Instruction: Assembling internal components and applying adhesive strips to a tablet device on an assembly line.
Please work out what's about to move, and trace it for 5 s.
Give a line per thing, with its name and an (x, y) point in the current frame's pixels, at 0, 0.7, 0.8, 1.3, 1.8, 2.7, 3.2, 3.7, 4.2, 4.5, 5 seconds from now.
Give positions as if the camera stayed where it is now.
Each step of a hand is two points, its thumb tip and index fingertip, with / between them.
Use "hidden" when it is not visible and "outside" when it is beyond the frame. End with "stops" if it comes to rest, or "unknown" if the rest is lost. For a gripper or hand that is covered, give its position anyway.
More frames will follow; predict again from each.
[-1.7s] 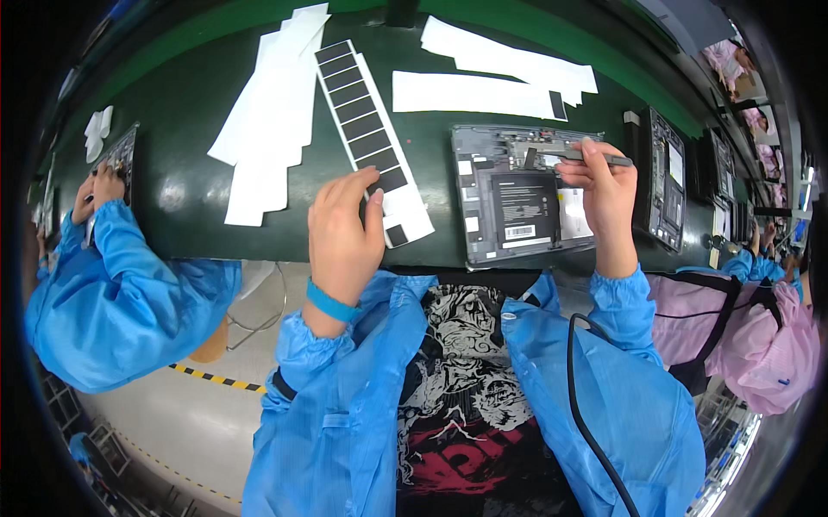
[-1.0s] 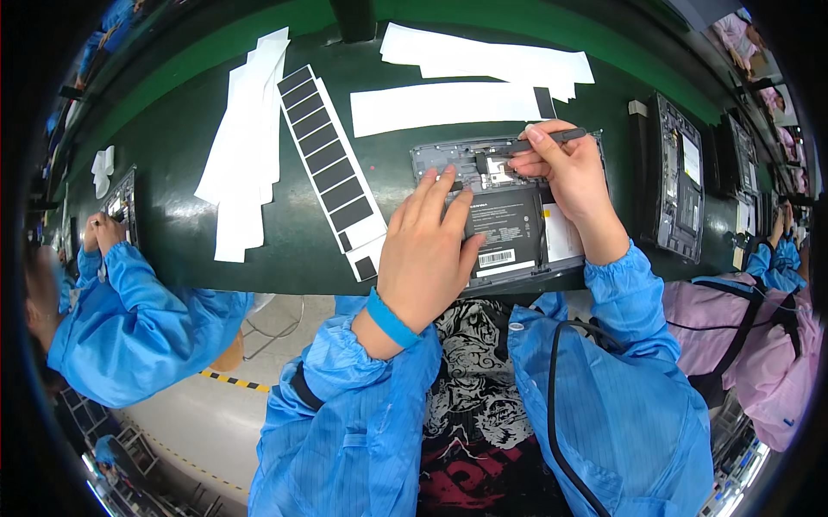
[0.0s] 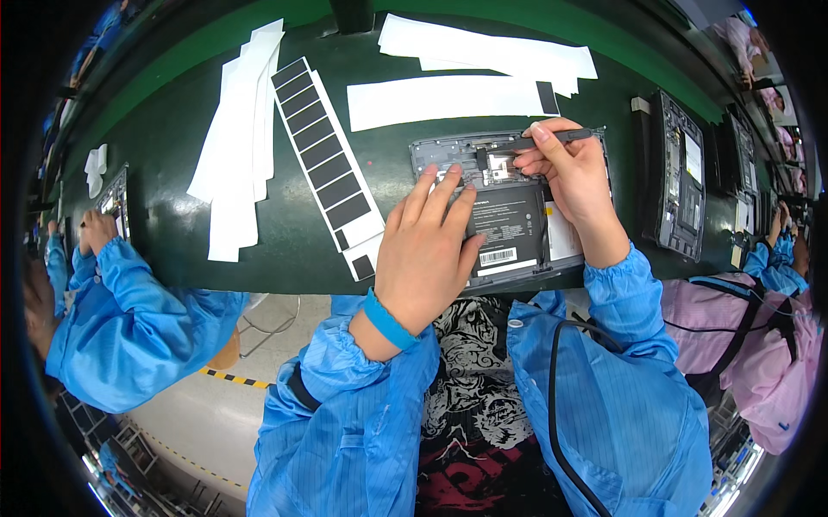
black tweezers: (541, 140) (541, 140) (541, 140) (577, 137) (384, 202) (398, 195) (643, 153) (618, 143) (617, 145) (613, 145) (623, 149)
small black adhesive patch: (342, 239) (342, 239) (342, 239) (342, 239) (341, 238) (339, 236) (472, 180) (574, 147) (574, 147) (571, 147) (579, 149)
left hand: (474, 236)/(469, 190) (501, 217)/(487, 163) (501, 217)/(487, 163) (505, 207)/(485, 155) (397, 270)/(382, 236) (399, 268)/(386, 231) (495, 244)/(490, 204) (575, 215)/(574, 169) (578, 223)/(586, 183) (578, 223)/(585, 181) unknown
right hand: (536, 127)/(527, 130) (531, 129)/(524, 131) (532, 130)/(524, 132) (569, 116)/(551, 120) (356, 194)/(368, 197) (369, 191)/(365, 180) (641, 133)/(636, 121) (625, 124)/(618, 121) (618, 125)/(611, 136) (615, 126)/(607, 132) (625, 131)/(611, 129)

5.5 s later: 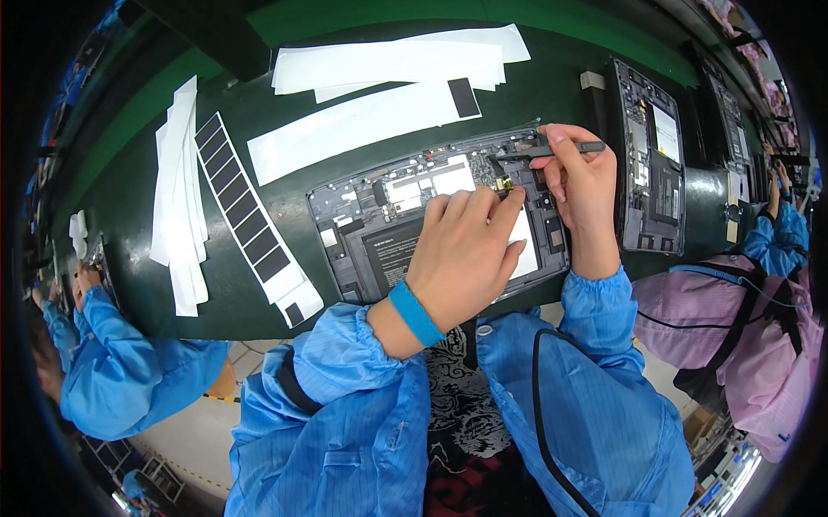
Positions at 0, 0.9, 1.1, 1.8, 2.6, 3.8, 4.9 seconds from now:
black tweezers: (554, 151) (560, 154) (562, 153) (560, 155) (570, 134) (318, 290) (341, 303)
sheet of black adhesive strips: (250, 221) (250, 221) (250, 221) (250, 221) (250, 221) (259, 207) (263, 204)
left hand: (516, 242)/(520, 192) (517, 243)/(521, 193) (516, 242)/(520, 192) (517, 244)/(519, 193) (511, 251)/(505, 190) (306, 306)/(300, 279) (303, 298)/(301, 275)
right hand: (552, 128)/(540, 131) (555, 131)/(545, 133) (561, 130)/(546, 133) (554, 132)/(544, 133) (591, 116)/(564, 119) (309, 292)/(318, 287) (325, 301)/(310, 285)

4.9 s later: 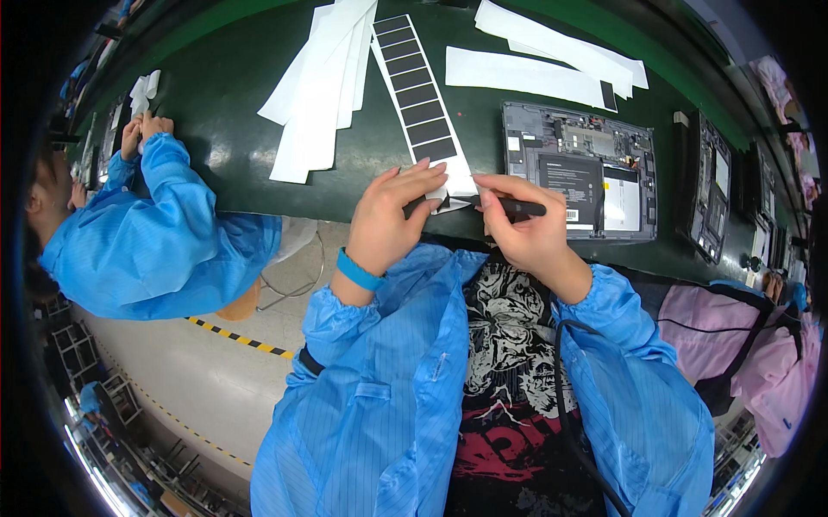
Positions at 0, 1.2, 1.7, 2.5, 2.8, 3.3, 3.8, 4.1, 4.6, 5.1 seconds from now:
black tweezers: (502, 204) (640, 187) (643, 204) (646, 137) (633, 141) (630, 146) (626, 153) stops
sheet of black adhesive strips: (420, 109) (439, 94) stops
left hand: (435, 202)/(445, 179) (599, 148)/(618, 181) (623, 178)/(616, 198) (589, 120)/(580, 126) (581, 124)/(570, 129) (578, 123)/(567, 127) (581, 121)/(568, 124) (584, 119)/(567, 128) (578, 114)/(566, 130) (580, 120)/(558, 124)
right hand: (484, 199)/(477, 180) (654, 185)/(641, 173) (663, 196)/(654, 179) (645, 127)/(633, 131) (632, 130)/(623, 134) (622, 136)/(617, 136) (619, 144)/(618, 141) (615, 148)/(618, 146) stops

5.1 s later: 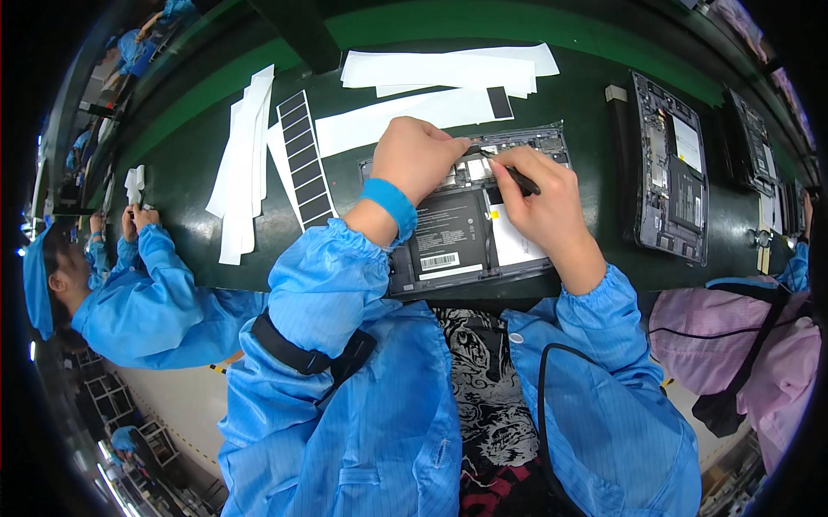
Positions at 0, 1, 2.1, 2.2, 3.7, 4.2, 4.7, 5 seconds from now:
black tweezers: (510, 172) (509, 174) (510, 181) (532, 180) (256, 145) (318, 187) (359, 216) (357, 212)
open tablet chassis: (470, 211) (470, 211) (470, 211) (470, 211) (202, 175) (217, 175) stops
sheet of black adhesive strips: (305, 168) (305, 168) (305, 168) (305, 168) (305, 168) (266, 229) (295, 210) (289, 205)
left hand: (466, 142)/(448, 154) (463, 145)/(452, 151) (474, 149)/(445, 148) (476, 149)/(447, 146) (166, 211)/(163, 206) (245, 258)/(224, 229) (282, 264)/(254, 245) (297, 261)/(269, 253)
right hand: (498, 167)/(500, 166) (497, 169)/(500, 167) (496, 174)/(499, 169) (514, 165)/(515, 158) (253, 153)/(244, 145) (317, 197)/(309, 179) (372, 245)/(362, 235) (369, 250)/(363, 235)

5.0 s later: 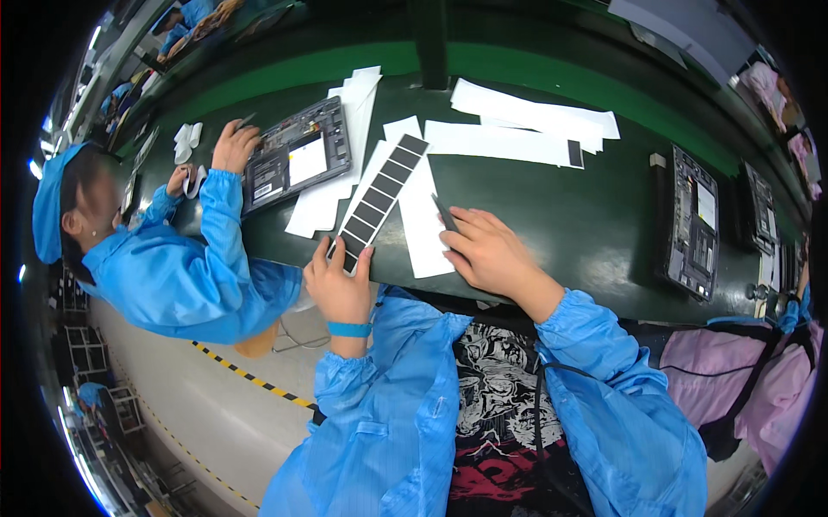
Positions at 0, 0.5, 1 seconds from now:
black tweezers: (446, 217) (440, 203) (712, 262)
sheet of black adhesive strips: (379, 196) (383, 173) (395, 180)
left hand: (369, 251)/(340, 238) (378, 217)/(350, 206) (681, 269)/(671, 222)
right hand: (451, 253)/(448, 238) (444, 251)/(441, 230) (708, 258)/(713, 250)

